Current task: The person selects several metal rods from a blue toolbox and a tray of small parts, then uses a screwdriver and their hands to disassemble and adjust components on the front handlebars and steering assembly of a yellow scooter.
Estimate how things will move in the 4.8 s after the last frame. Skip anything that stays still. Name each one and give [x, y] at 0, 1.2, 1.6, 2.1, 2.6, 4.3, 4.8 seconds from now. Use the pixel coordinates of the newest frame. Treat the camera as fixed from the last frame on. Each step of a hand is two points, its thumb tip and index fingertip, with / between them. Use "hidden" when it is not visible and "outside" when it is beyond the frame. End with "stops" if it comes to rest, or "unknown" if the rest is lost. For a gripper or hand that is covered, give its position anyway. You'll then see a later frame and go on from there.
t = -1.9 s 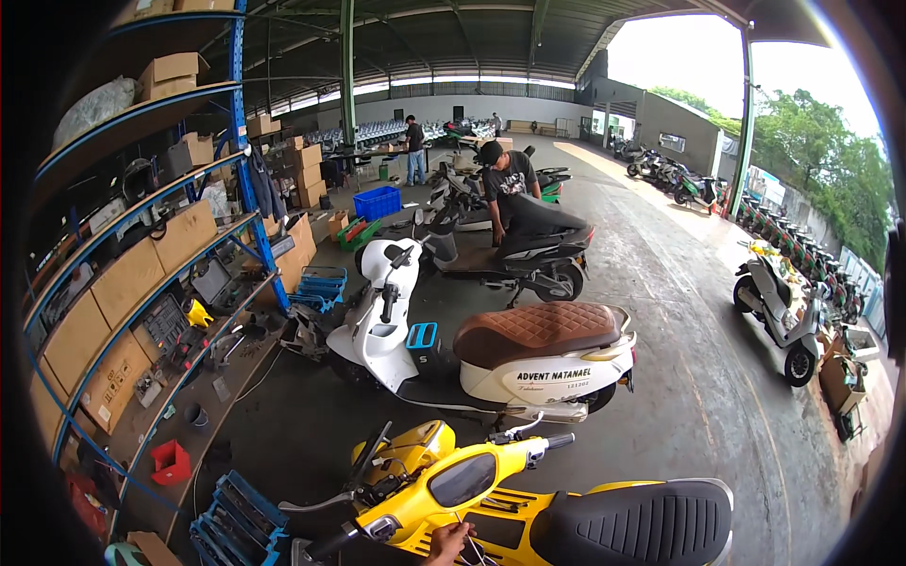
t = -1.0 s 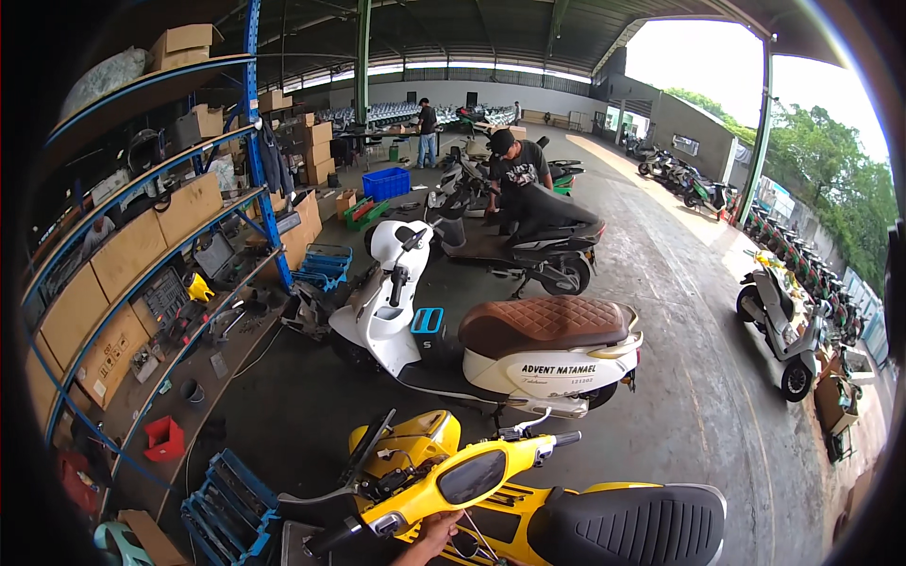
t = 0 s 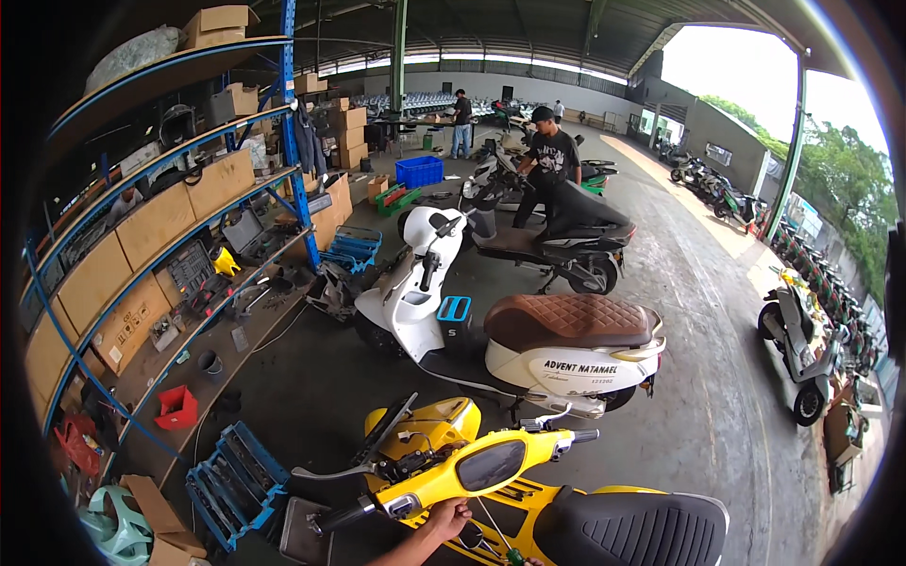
green-handled screwdriver: [505, 543] [507, 548] [508, 546] [499, 515] [500, 533] [497, 543] [503, 541]
left hand: [464, 494]/[460, 494] [516, 554]/[519, 551] [518, 549]/[519, 545] [508, 512]/[506, 513] [493, 507]/[499, 510] [479, 496]/[475, 495] [487, 495]/[484, 494]
right hand: [522, 553]/[519, 550] outside/[532, 558] outside/[532, 557] [515, 564]/[517, 549] [502, 541]/[501, 534] [490, 536]/[486, 533] [495, 536]/[503, 532]

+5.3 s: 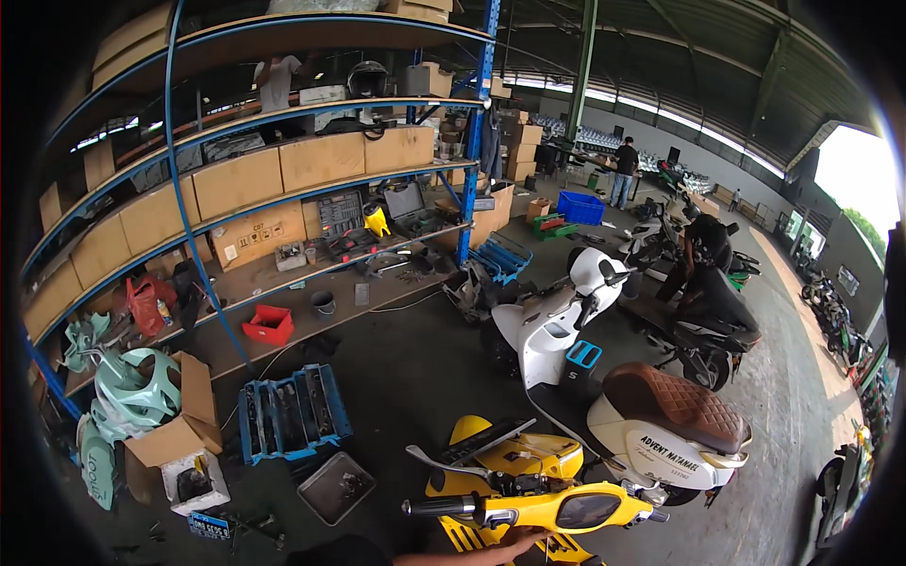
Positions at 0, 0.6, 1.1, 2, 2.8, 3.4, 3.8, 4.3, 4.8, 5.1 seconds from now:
green-handled screwdriver: [546, 555] [554, 545] [545, 556] [545, 558] [549, 562] [553, 558] [554, 554] outside outside outside
left hand: [556, 532]/[553, 536] [565, 524]/[562, 528] [560, 526]/[558, 529] [551, 525]/[549, 527] [556, 531]/[557, 534] [558, 532]/[558, 534] [562, 535]/[560, 538] [550, 534]/[555, 538] [546, 535]/[543, 537] [535, 527]/[532, 521]

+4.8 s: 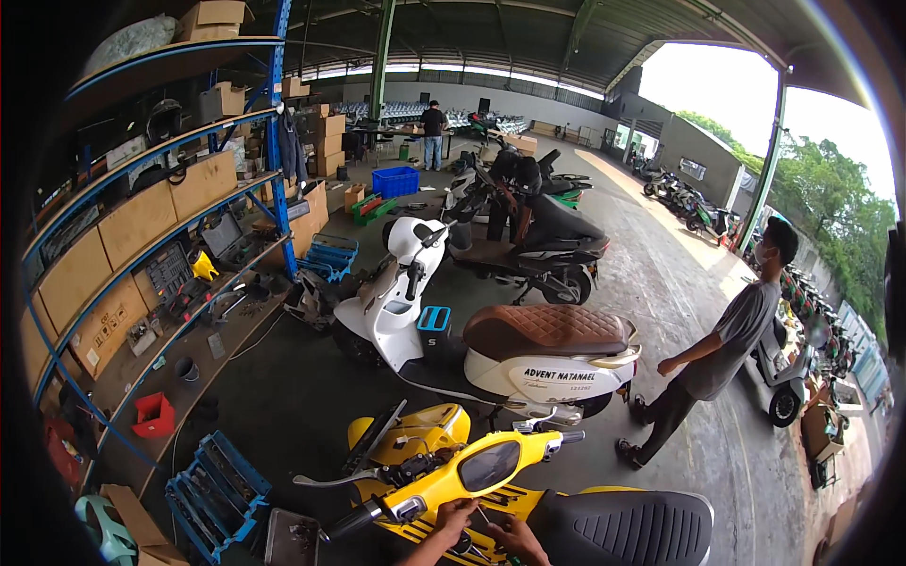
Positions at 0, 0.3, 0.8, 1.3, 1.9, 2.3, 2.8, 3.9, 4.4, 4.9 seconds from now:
green-handled screwdriver: [500, 539] [493, 537] [492, 531] [539, 560] [555, 556] [467, 564] [305, 565] [284, 550] stops
left hand: [478, 500]/[476, 503] [464, 497]/[458, 494] [452, 492]/[451, 489] [426, 485]/[436, 487] [412, 547]/[415, 557] outside outside outside outside outside
right hand: [488, 527]/[493, 526] [481, 528]/[485, 533] [480, 532]/[488, 532] [523, 564]/outside [539, 550]/[541, 554] [468, 550]/[473, 549] [344, 548]/[347, 548] [331, 551]/[339, 552] [387, 564]/outside outside

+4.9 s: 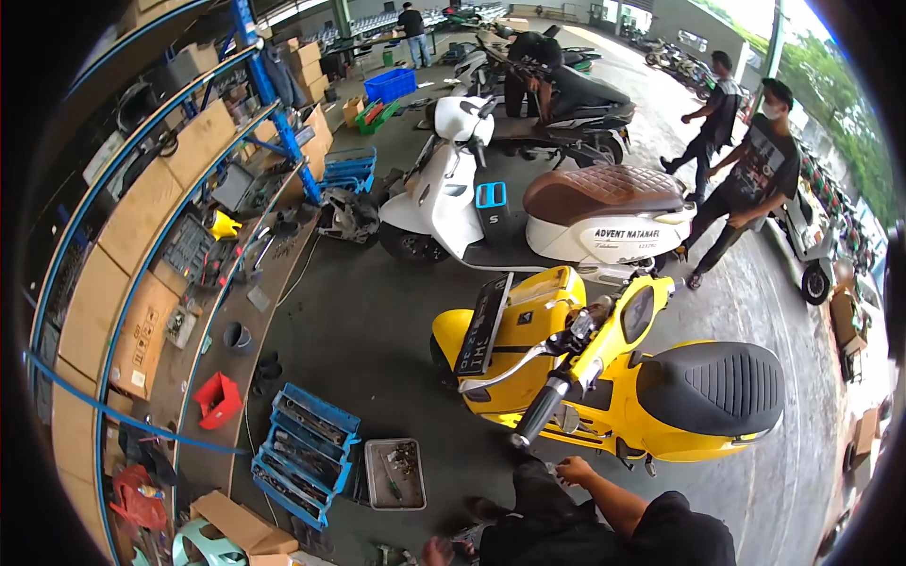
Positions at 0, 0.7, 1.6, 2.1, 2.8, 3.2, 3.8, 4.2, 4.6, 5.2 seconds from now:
yellow handlebar cover with display: [627, 320] [617, 336] [623, 411] [613, 401] [629, 384] stops
left hand: [432, 533]/[433, 532] [565, 422]/[530, 395] [600, 480]/[560, 443] [576, 474]/[535, 437] [546, 452]/[535, 445] [611, 387]/[604, 373] [606, 350]/[595, 326] [607, 347]/[594, 334] [603, 336]/[594, 330] [607, 320]/[590, 324]
right hand: [557, 466]/[557, 468] [621, 296]/[625, 299] [618, 368]/[610, 360] [617, 363]/[613, 355] [612, 338]/[607, 342] [603, 346]/[594, 334] [608, 357]/[608, 335] [607, 357]/[606, 336] [613, 349]/[623, 328] [614, 346]/[612, 324]

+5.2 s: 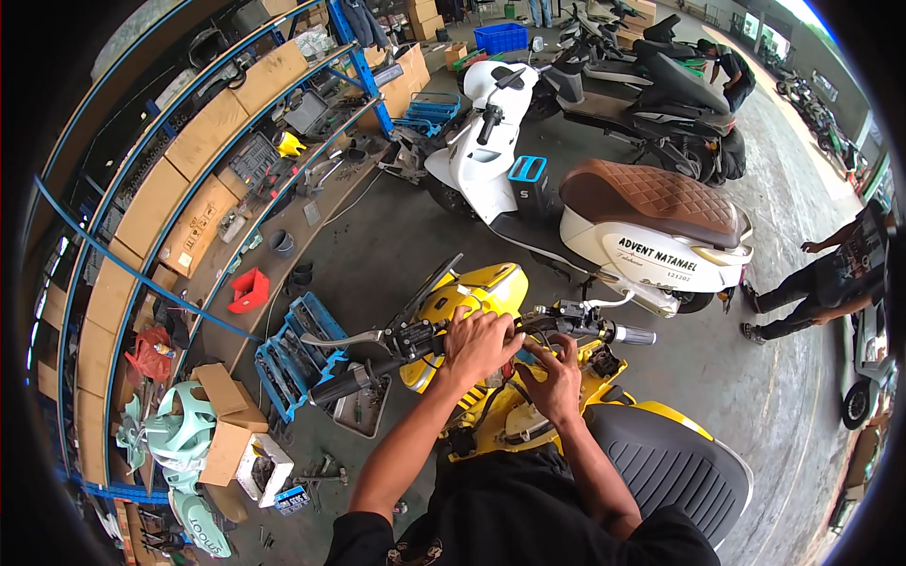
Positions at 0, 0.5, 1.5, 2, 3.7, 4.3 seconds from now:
wiring bundle in clear plastic sleeve: [504, 358] [512, 349] [511, 351] hidden [529, 344] [497, 353]
blue cable connector: [525, 357] [519, 358] [532, 360] hidden hidden [589, 394]
left hand: [523, 336]/[506, 333] [514, 337]/[501, 333] [522, 362]/[530, 347] [527, 352]/[533, 339] [519, 358]/[526, 340] [477, 391]/[476, 387]
right hand: [523, 367]/[529, 343] [517, 367]/[522, 343] [536, 363]/[550, 351] [543, 355]/[544, 350] [553, 356]/[550, 361] [597, 382]/[583, 392]

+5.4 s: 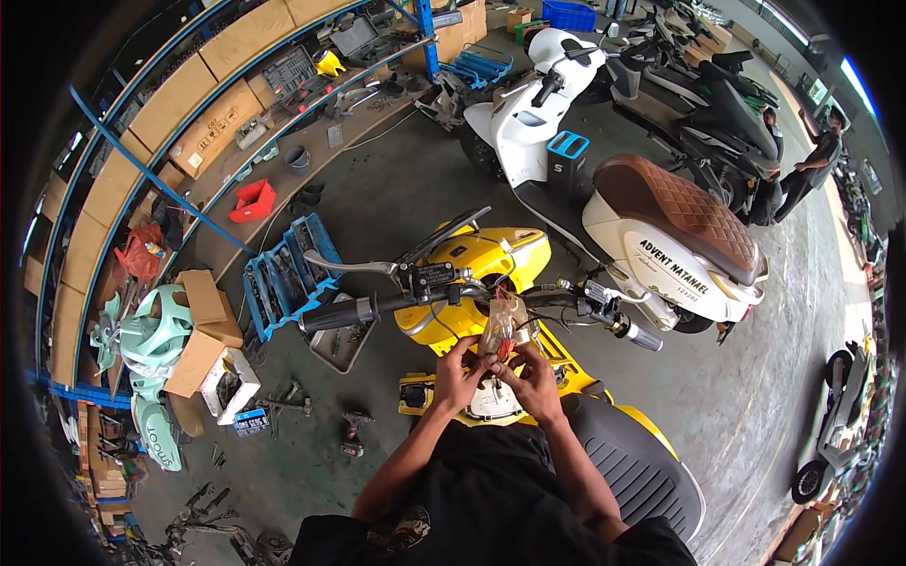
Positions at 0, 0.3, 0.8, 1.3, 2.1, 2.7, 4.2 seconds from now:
wiring bundle in clear plastic sleeve: [504, 325] [505, 321] [511, 314] [508, 315] [512, 315] [519, 319] [525, 320]
left hand: [492, 355]/[482, 340] [484, 346]/[482, 341] [516, 337]/[495, 323] [505, 345]/[496, 324] [500, 344]/[482, 325] [510, 339]/[526, 323] [514, 327]/[531, 313]
right hand: [494, 367]/[508, 351] [502, 350]/[505, 352] [506, 352]/[506, 336] [515, 344]/[506, 337] [515, 340]/[509, 329] [512, 346]/[515, 333] [528, 334]/[508, 331]

